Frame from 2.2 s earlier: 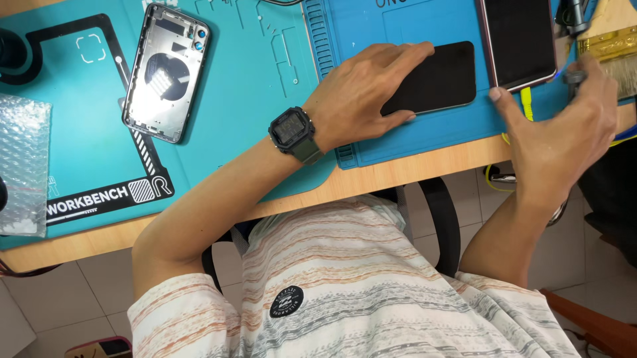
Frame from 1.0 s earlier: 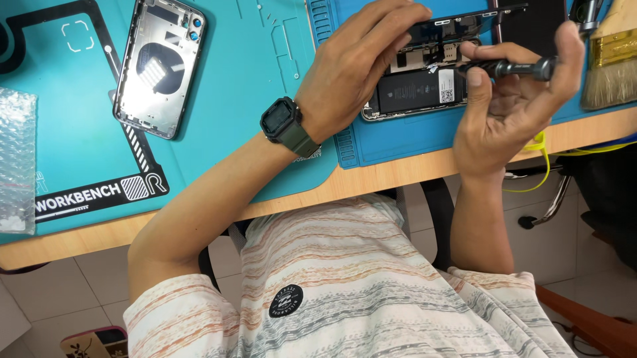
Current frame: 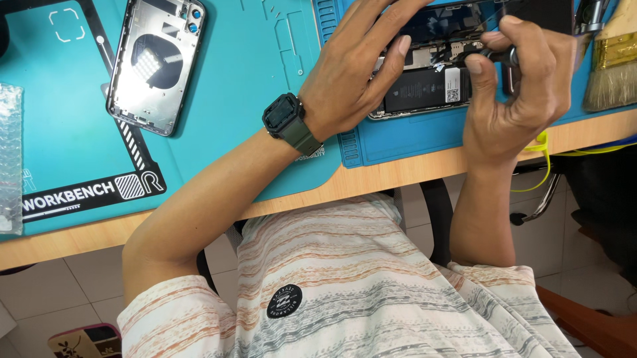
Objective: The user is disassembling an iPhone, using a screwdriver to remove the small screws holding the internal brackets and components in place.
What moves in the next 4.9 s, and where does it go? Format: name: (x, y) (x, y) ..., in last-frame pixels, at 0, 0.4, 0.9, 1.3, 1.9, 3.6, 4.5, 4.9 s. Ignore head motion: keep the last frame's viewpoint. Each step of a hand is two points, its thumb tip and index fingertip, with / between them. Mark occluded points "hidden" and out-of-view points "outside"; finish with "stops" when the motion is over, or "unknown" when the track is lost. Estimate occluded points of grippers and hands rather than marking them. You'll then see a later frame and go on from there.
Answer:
black iPhone with hinged screen: (430, 62) (430, 61) (430, 61) (435, 61) (434, 64) (420, 70) stops
dark precision screwdriver: (498, 56) (498, 54) (498, 51) (500, 41) (488, 47) (319, 145) (305, 168) (307, 171)
left hand: (404, 38)/outside (400, 36)/outside (400, 36)/outside (400, 40)/outside (377, 52)/(416, 49) (371, 44)/(405, 57) (383, 61)/(406, 63) (386, 55)/(412, 54)
right hand: (475, 57)/(504, 22) (488, 46)/(516, 9) (505, 46)/(522, 5) (505, 48)/(517, 4) (517, 41)/outside (334, 141)/(347, 130) (317, 165)/(279, 157) (320, 178)/(312, 172)

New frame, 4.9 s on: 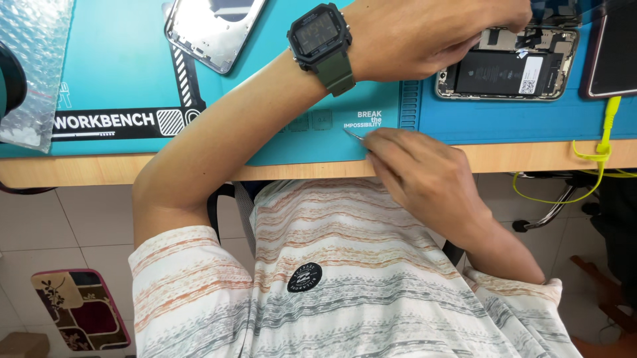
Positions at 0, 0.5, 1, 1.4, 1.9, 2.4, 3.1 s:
black iPhone with hinged screen: (508, 51) (515, 50) (519, 47) (522, 46) (519, 46) (519, 46) (525, 48)
dark precision screwdriver: (360, 140) (629, 68) (632, 54) (620, 47) (614, 47) (616, 51) outside
left hand: (474, 28)/(508, 29) (464, 15)/(530, 7) (495, 0)/(492, 2) outside outside outside/(484, 1) outside/(484, 5)
right hand: (373, 150)/(366, 142) (615, 60)/outside (616, 52)/outside (602, 50)/outside (598, 43)/outside (607, 44)/outside (627, 36)/outside

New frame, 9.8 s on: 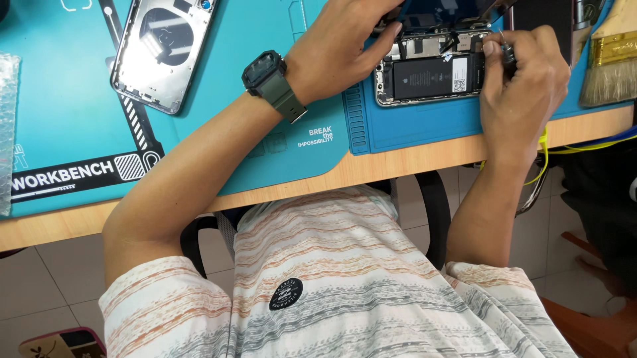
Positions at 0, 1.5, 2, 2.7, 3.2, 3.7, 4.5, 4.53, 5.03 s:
left hand: (401, 25)/(405, 15) (402, 14)/(395, 20) (402, 15)/(393, 20) (401, 14)/(392, 20) (402, 14)/(393, 20) (401, 15)/(397, 17) (399, 14)/(401, 5) stops
right hand: (496, 43)/(492, 41) (493, 39)/(537, 27) (498, 47)/(536, 39) (498, 54)/(537, 45) (499, 57)/(536, 47) (498, 55)/(537, 48) (494, 57)/(529, 59) stops

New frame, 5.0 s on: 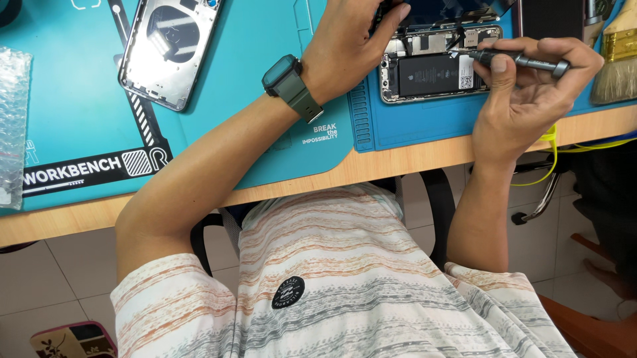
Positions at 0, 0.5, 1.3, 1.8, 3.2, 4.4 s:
dark precision screwdriver: (516, 60) (503, 42) (476, 34) (478, 37) (533, 67) (508, 58)
left hand: (406, 9)/(405, 2) (404, 7)/(401, 5) (404, 9)/(400, 11) (405, 10)/(401, 11) (403, 12)/(402, 5) (402, 7)/outside
right hand: (504, 51)/(540, 52) (460, 36)/(500, 27) (478, 44)/(487, 16) (467, 55)/(479, 12) (528, 71)/(531, 57) (519, 65)/(510, 35)

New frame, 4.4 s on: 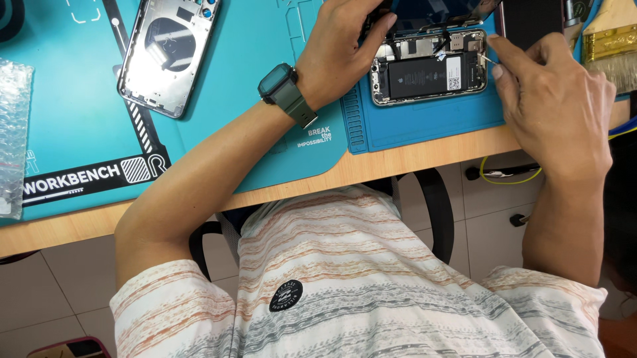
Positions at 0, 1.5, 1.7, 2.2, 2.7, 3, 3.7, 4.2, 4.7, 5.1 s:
dark precision screwdriver: (495, 63) (463, 91) (487, 126) (509, 98) (532, 38) (495, 43) (487, 42) (486, 42) (464, 30) (448, 43)
left hand: (391, 17)/(399, 1) (390, 18)/outside (393, 19)/outside (393, 19)/outside (394, 21)/outside stops
right hand: (505, 69)/(495, 41) (473, 30)/(476, 56) (512, 80)/(492, 97) (502, 97)/(500, 75) (504, 29)/(570, 11) (468, 41)/outside (465, 37)/outside (462, 39)/outside (443, 30)/(480, 37) (462, 49)/(459, 36)

